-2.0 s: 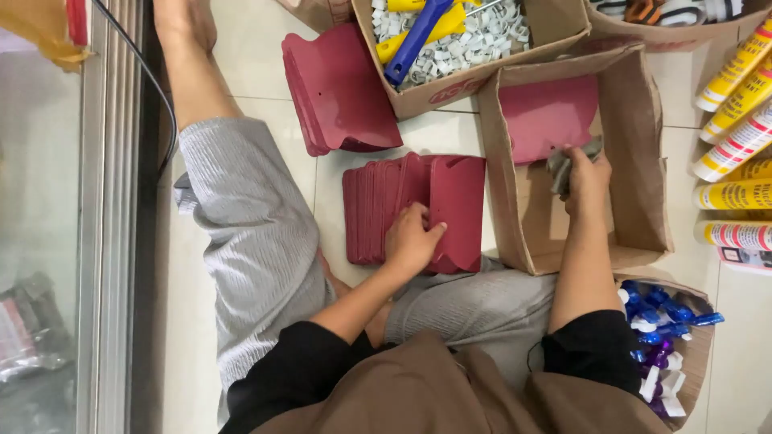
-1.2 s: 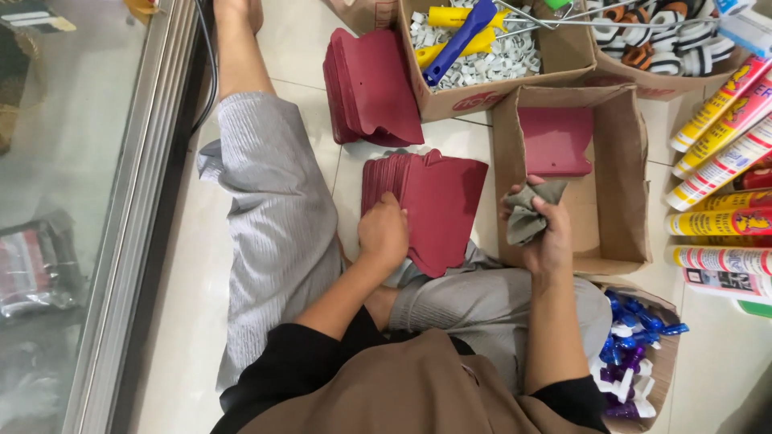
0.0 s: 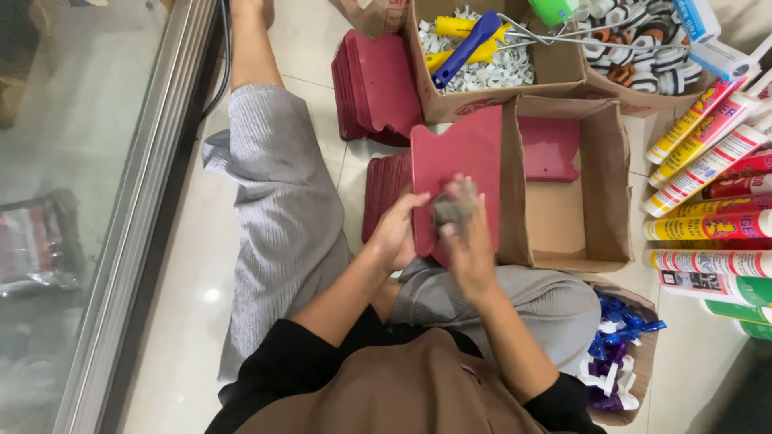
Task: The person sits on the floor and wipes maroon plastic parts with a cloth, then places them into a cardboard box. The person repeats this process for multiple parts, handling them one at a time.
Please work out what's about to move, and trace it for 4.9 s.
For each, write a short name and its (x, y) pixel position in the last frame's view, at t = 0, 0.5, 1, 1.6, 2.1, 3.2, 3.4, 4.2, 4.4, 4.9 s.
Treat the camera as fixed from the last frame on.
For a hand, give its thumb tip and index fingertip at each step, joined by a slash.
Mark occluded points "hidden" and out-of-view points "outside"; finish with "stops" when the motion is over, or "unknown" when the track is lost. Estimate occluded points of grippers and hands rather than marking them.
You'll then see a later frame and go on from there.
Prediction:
grey-green wiping cloth: (451, 210) (453, 197) (444, 195) (591, 200) (520, 161) (465, 240) (492, 232) (468, 202) (467, 199) (517, 182)
maroon plastic part: (458, 178) (465, 191) (475, 219) (472, 217) (462, 225) (423, 177) (426, 203) (469, 218) (471, 237) (462, 243)
left hand: (430, 195)/(437, 185) (426, 195)/(440, 186) (454, 223)/(462, 239) (441, 210)/(464, 213) (423, 231)/(434, 220) (373, 149)/(412, 156) (405, 167)/(335, 142) (441, 207)/(442, 197) (464, 250)/(460, 246) (432, 231)/(448, 237)
right hand: (444, 223)/(451, 185) (440, 208)/(451, 192) (432, 226)/(432, 191) (614, 192)/(626, 188) (504, 185)/(524, 141) (455, 248)/(453, 225) (486, 243)/(488, 228) (454, 228)/(457, 185) (441, 235)/(451, 184) (497, 205)/(514, 162)

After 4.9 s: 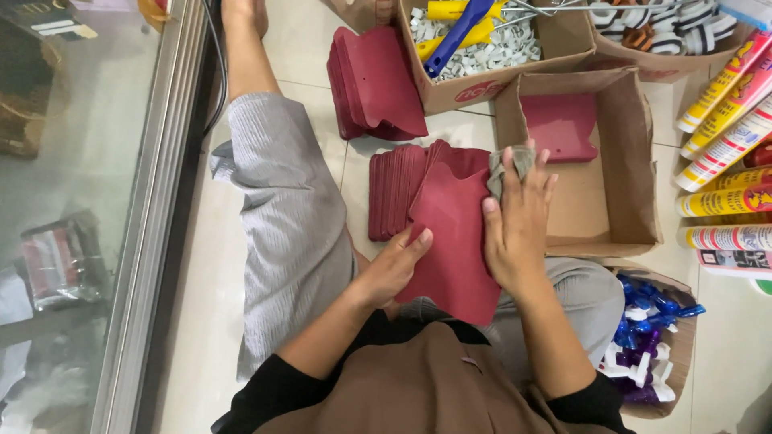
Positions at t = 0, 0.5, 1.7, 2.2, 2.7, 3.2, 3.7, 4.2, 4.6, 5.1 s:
grey-green wiping cloth: (508, 171) (505, 168) (507, 225) (618, 212) (559, 191) (547, 183) (583, 169) (452, 184) (471, 173) (421, 178)
maroon plastic part: (456, 239) (455, 232) (415, 132) (632, 143) (556, 132) (556, 129) stops
maroon plastic part: hidden hidden (459, 197) (459, 197) (459, 197) (459, 197) (449, 201) (464, 191) (449, 216) (455, 239)
left hand: (422, 228)/(440, 233) (421, 214)/(452, 211) (406, 190)/(409, 165) (476, 231)/(460, 174) (442, 220)/(421, 186) (439, 211)/(416, 189) (436, 208)/(429, 202) (442, 191)/(451, 180) (426, 191)/(461, 194) (428, 238)/(442, 248)
right hand: (489, 197)/(503, 150) (482, 196)/(501, 147) (529, 223)/(512, 213) (651, 179)/(660, 172) (571, 167)/(566, 180) (555, 157)/(557, 170) (593, 144)/(589, 151) (434, 217)/(440, 172) (457, 203)/(462, 154) (411, 211)/(405, 160)

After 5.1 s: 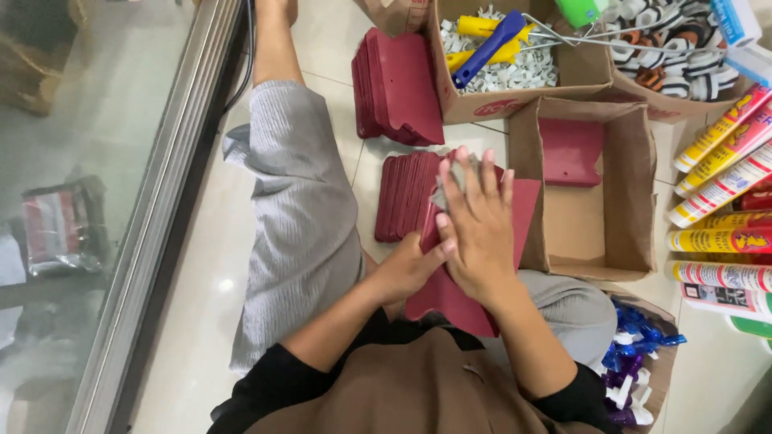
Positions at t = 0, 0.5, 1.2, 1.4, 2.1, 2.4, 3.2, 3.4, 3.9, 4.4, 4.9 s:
grey-green wiping cloth: (454, 183) (545, 207) (509, 179) (438, 203) (429, 224) (437, 230) (562, 235) (586, 212) (462, 222) (454, 217) (450, 217)
maroon plastic part: (473, 247) (467, 244) (461, 235) (475, 231) (450, 189) (454, 178) (473, 227) (455, 240) (452, 187) (456, 201) (466, 223)
left hand: (448, 244)/(458, 255) (435, 232)/(450, 248) (442, 204)/(481, 211) (431, 198)/(470, 205) (389, 166)/(442, 184) (394, 164)/(456, 177) (431, 246)/(436, 233) (422, 229)/(429, 222) (435, 215)/(441, 198) (433, 200)/(441, 196) (442, 203)/(454, 204)
right hand: (439, 215)/(440, 164) (558, 186)/(550, 159) (482, 207)/(505, 157) (421, 242)/(422, 192) (411, 260)/(410, 217) (409, 272)/(419, 221) (534, 237)/(528, 230) (594, 206)/(600, 172) (458, 244)/(477, 213) (472, 254)/(462, 211) (438, 232)/(453, 187)

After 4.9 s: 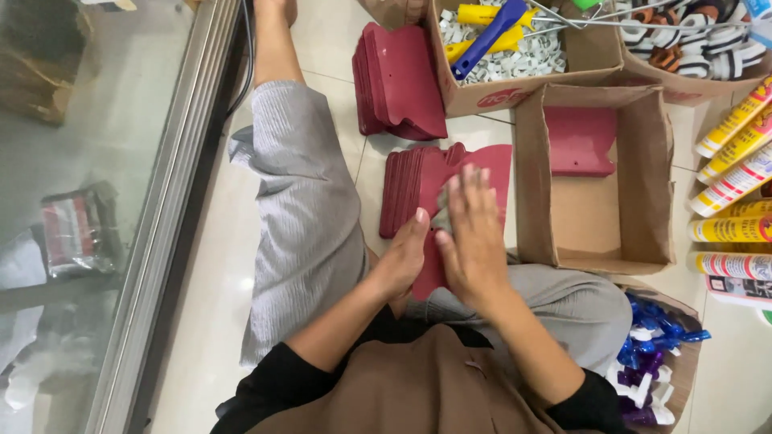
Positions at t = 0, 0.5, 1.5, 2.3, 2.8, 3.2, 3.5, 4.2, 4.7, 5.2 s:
grey-green wiping cloth: (449, 211) (437, 197) (433, 242) (526, 244) (589, 181) (567, 187) (573, 186) (590, 156) (542, 162) (473, 184)
maroon plastic part: (464, 217) (476, 237) (460, 183) (521, 176) (575, 137) (566, 143) (571, 138) (578, 138) stops
left hand: (436, 196)/(453, 198) (434, 218)/(461, 243) (396, 187)/(441, 216) (487, 238)/(518, 184) (465, 236)/(447, 198) (465, 226)/(447, 195) (465, 213)/(445, 186) (456, 199)/(440, 184) (447, 195)/(441, 178) (451, 190)/(464, 178)
right hand: (437, 226)/(450, 180) (429, 230)/(423, 189) (420, 272)/(411, 240) (540, 226)/(535, 239) (594, 155)/(594, 170) (579, 168)/(571, 187) (576, 164)/(574, 176) (596, 145)/(603, 134) (523, 170)/(557, 152) (451, 225)/(459, 176)

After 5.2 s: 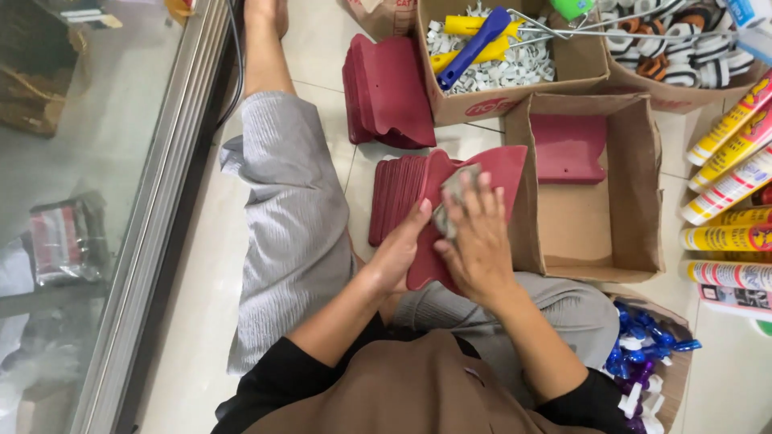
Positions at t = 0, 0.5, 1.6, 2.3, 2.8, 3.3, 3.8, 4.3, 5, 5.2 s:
grey-green wiping cloth: (456, 197) (418, 192) (397, 211) (408, 252) (514, 231) (400, 256) (421, 215) (564, 194) (377, 230) (431, 200)
maroon plastic part: (468, 211) (448, 244) (446, 225) (380, 184) (421, 234) (443, 209) (453, 225) (433, 228) (415, 205) (388, 202)
left hand: (433, 203)/(449, 190) (403, 222)/(433, 210) (375, 198)/(438, 205) (328, 174)/(382, 183) (390, 251)/(395, 214) (402, 210)/(431, 225) (408, 223)/(427, 209) (378, 231)/(390, 221) (325, 200)/(402, 211) (353, 198)/(400, 206)
right hand: (434, 237)/(442, 188) (408, 229)/(407, 182) (370, 253)/(377, 217) (415, 274)/(400, 247) (490, 243)/(495, 235) (377, 298)/(378, 256) (400, 258)/(406, 214) (594, 193)/(588, 169) (359, 280)/(348, 238) (411, 236)/(415, 188)

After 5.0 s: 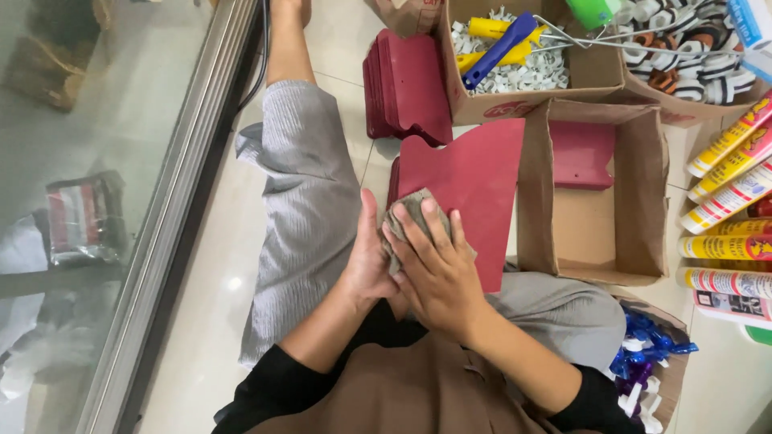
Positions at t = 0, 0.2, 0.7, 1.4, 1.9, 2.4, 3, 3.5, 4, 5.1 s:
grey-green wiping cloth: (413, 222) (468, 194) (432, 238) (566, 255) (577, 208) (568, 197) (572, 193) (582, 197) (441, 216) (451, 195)
maroon plastic part: (461, 197) (439, 192) (433, 167) (591, 176) (583, 149) stops
maroon plastic part: hidden hidden hidden hidden (481, 213) (481, 213) (481, 213) (480, 218) (473, 197) (439, 193)
left hand: (362, 189)/(439, 204) (394, 188)/(440, 198) (371, 164)/(426, 176) (506, 252)/(532, 190) (459, 243)/(467, 200) (461, 235)/(448, 202) (484, 214)/(452, 195) (471, 211)/(455, 199) (437, 186)/(446, 185) (404, 170)/(441, 186)
right hand: (392, 271)/(385, 228) (445, 229)/(453, 182) (424, 266)/(416, 237) (599, 206)/(619, 194) (596, 180)/(594, 199) (569, 181)/(572, 196) (583, 174)/(578, 187) (590, 175)/(589, 182) (419, 244)/(431, 206) (422, 221)/(436, 183)

